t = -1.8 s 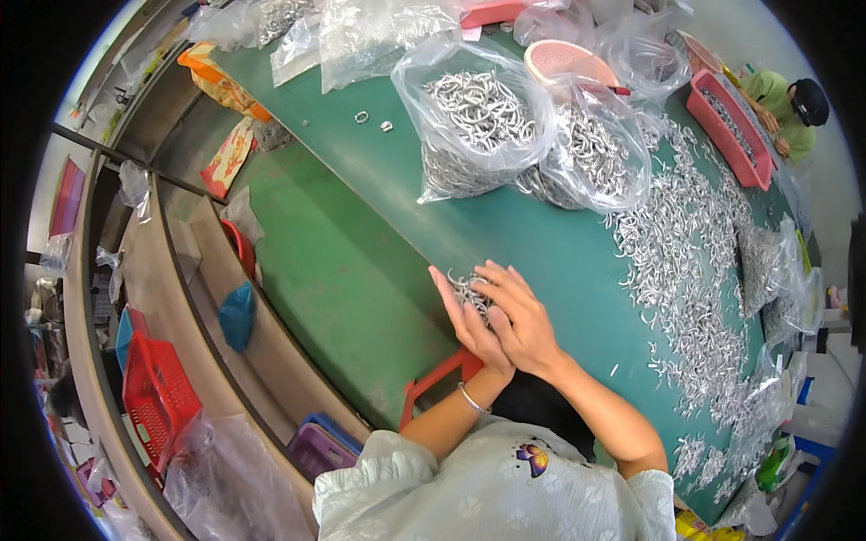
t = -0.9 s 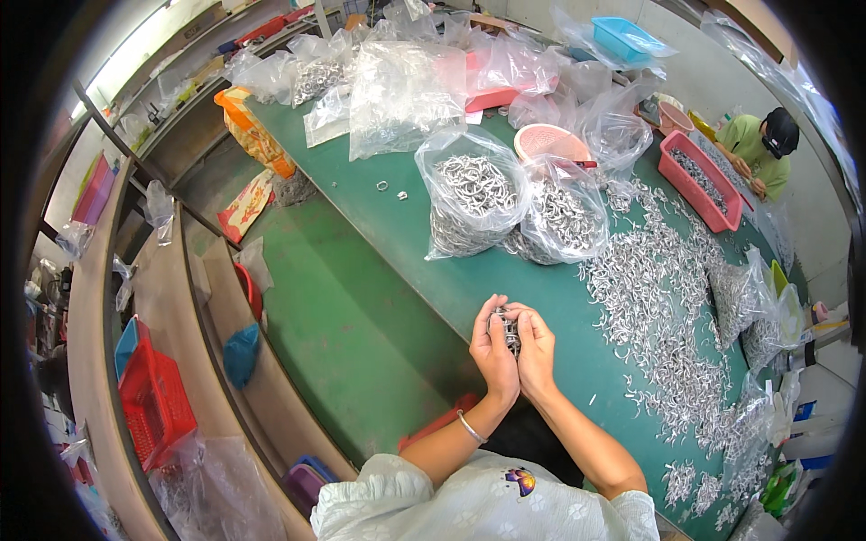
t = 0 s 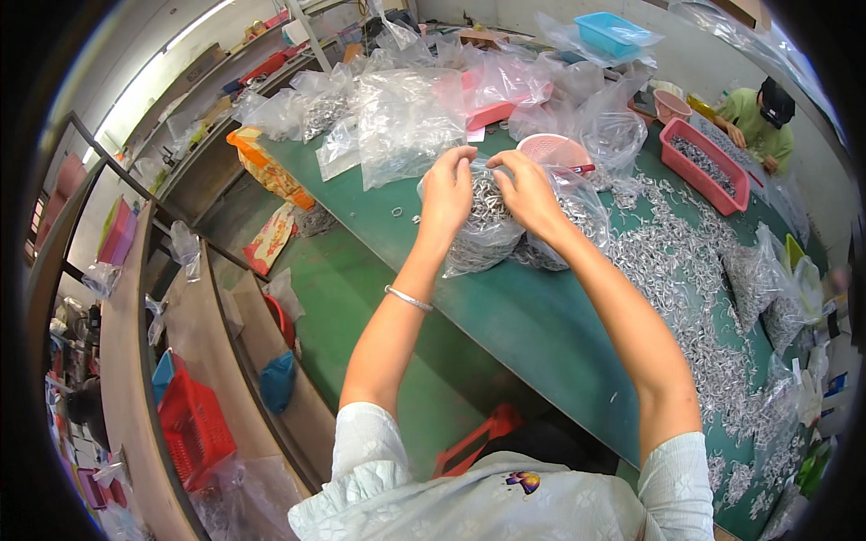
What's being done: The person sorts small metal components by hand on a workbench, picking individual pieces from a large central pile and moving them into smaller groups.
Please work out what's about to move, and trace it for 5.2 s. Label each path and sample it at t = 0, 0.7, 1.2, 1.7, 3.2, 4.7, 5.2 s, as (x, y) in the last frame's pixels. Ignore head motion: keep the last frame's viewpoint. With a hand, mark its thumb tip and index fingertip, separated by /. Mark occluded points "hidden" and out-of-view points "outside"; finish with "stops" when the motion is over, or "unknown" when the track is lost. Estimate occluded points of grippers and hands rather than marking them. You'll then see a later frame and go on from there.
left hand: (461, 159)/(470, 150) (436, 159)/(429, 164) (423, 129)/(419, 135) (499, 206)/(497, 179) (613, 296)/(621, 286) (638, 347)/(659, 322) (638, 360)/(654, 346)
right hand: (490, 173)/(492, 164) (513, 187)/(523, 195) (512, 169)/(528, 173) (585, 278)/(594, 258) (652, 341)/(660, 321) (745, 506)/(752, 510) (685, 432)/(713, 405)

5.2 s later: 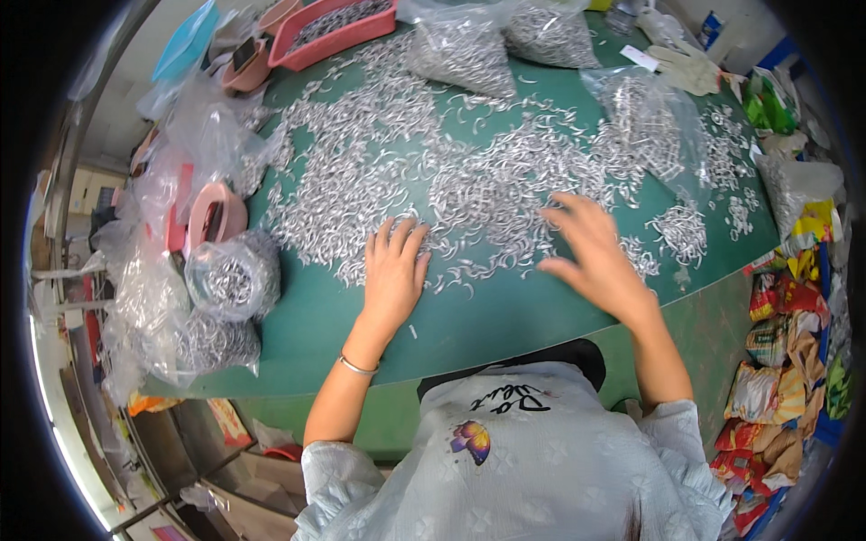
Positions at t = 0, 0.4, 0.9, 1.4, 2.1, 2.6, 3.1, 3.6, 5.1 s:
left hand: (427, 255)/(425, 229) (390, 237)/(387, 215) (407, 284)/(406, 267) (449, 304)/(449, 284) (470, 289)/(467, 258) (428, 300)/(425, 291) (452, 310)/(447, 300) (445, 320)/(440, 312) (587, 285)/(602, 252)
right hand: (544, 267)/(546, 214) (451, 240)/(439, 215) (502, 224)/(501, 208) (508, 275)/(510, 267) (498, 271)/(495, 259) (488, 284)/(480, 279) (489, 293)/(488, 285) (494, 271)/(490, 263) (651, 277)/(654, 249)

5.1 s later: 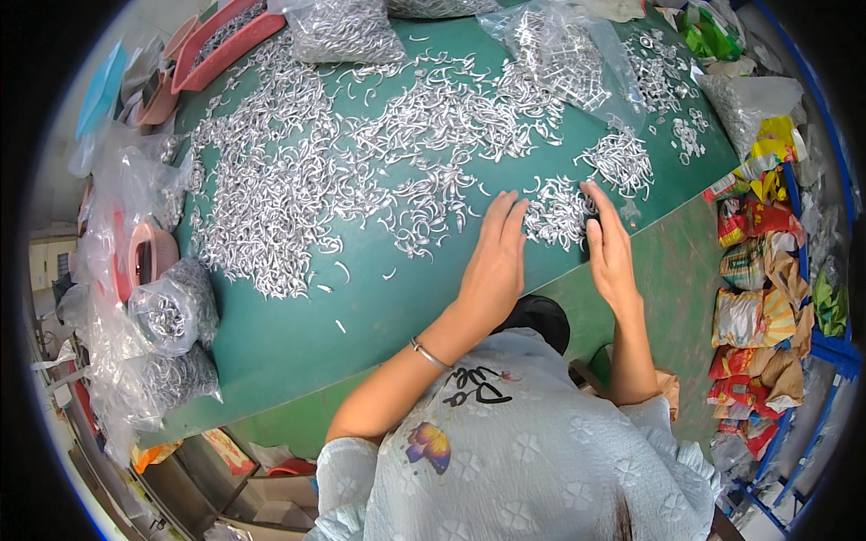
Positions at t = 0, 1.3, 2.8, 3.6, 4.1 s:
small bunch of short metal pieces: (558, 212) (541, 226) (522, 315) hidden hidden
left hand: (517, 240)/(525, 201) (547, 318)/(562, 308) (513, 276)/(541, 261) (501, 275)/(527, 263) (499, 284)/(524, 281)
right hand: (591, 218)/(589, 187) (540, 231)/(538, 186) (521, 330)/(517, 317) (506, 324)/(496, 319) (490, 345)/(484, 335)

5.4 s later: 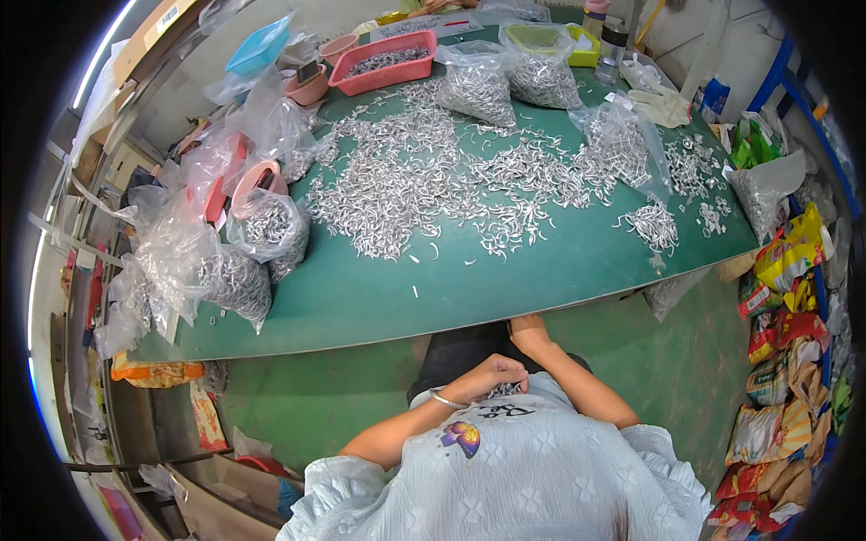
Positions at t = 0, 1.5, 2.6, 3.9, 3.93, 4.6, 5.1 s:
small bunch of short metal pieces: (505, 390) (425, 267) hidden hidden hidden hidden hidden
small bunch of curved metal pieces: (652, 226) (652, 226) (652, 226) (630, 235) (629, 236) (622, 245) (614, 251)
left hand: (523, 371)/(523, 388) (425, 232)/(426, 243) (472, 54)/(476, 69) (620, 249)/(617, 210) (618, 249)/(615, 209) (616, 300)/(636, 311) (602, 285)/(634, 289)
right hand: (507, 325)/(509, 314) (499, 50)/(496, 45) (493, 95)/(483, 88) (620, 239)/(623, 217) (620, 238)/(622, 217) (613, 254)/(606, 227) (600, 281)/(597, 240)

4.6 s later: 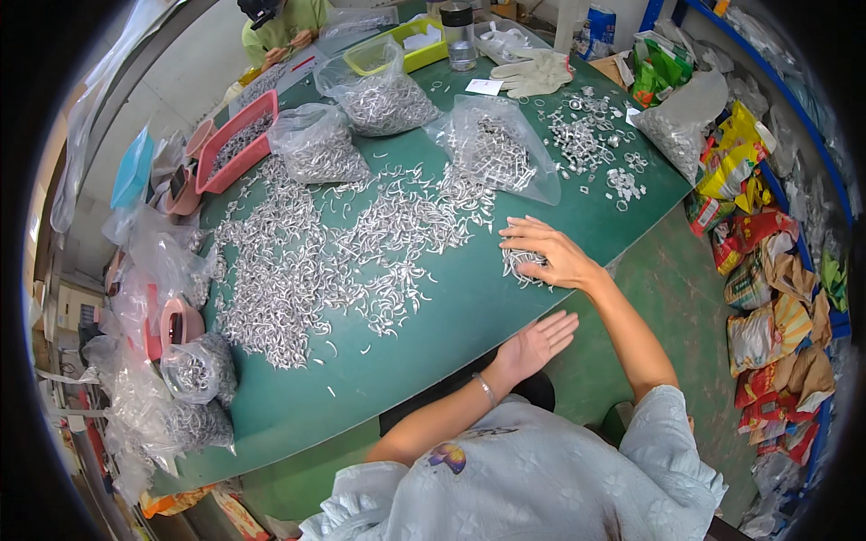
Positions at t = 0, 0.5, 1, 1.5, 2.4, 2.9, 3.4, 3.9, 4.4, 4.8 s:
small bunch of curved metal pieces: (524, 262) (514, 276) (505, 298) (499, 311) (508, 351) (509, 353) (509, 354) (507, 356) stops
left hand: (539, 314)/(567, 313) (518, 304)/(557, 293) (537, 321)/(547, 292) (508, 307)/(540, 292) (508, 323)/(536, 311) (507, 325)/(533, 314) (503, 334)/(525, 323) (503, 328)/(525, 319) (493, 335)/(518, 326) (501, 334)/(523, 323)
right hand: (517, 272)/(502, 245) (511, 309)/(493, 268) (501, 335)/(484, 306) (497, 350)/(476, 317) (499, 369)/(504, 352) (498, 366)/(498, 346) (498, 369)/(497, 353) (494, 367)/(495, 354) (492, 364)/(493, 346) (496, 372)/(495, 358)

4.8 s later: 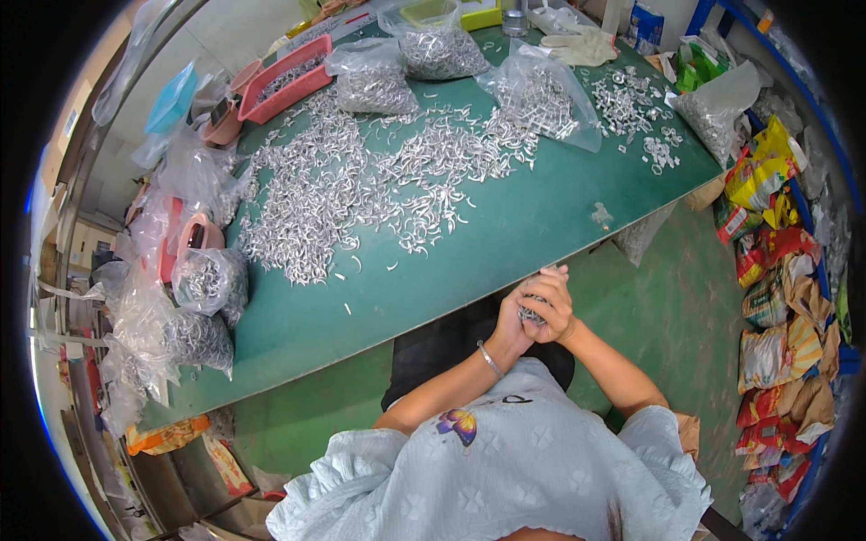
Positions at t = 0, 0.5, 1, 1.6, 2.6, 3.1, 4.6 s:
small bunch of curved metal pieces: (533, 306) (527, 282) (468, 220) (437, 151) hidden hidden hidden
clear bag of curved metal pieces: (438, 46) (438, 46) (438, 46) (438, 46) (445, 43) (445, 43) (409, 46)
left hand: (532, 278)/(556, 271) (512, 241)/(547, 233) (435, 191)/(472, 166) (421, 127)/(447, 113) (427, 1)/(442, 2) (412, 23)/(422, 13) (375, 283)/(363, 244)
right hand: (520, 320)/(522, 305) (523, 296)/(516, 270) (489, 218)/(472, 193) (447, 130)/(431, 126) (439, 2)/(446, 11) (446, 31)/(449, 36) (380, 192)/(363, 174)

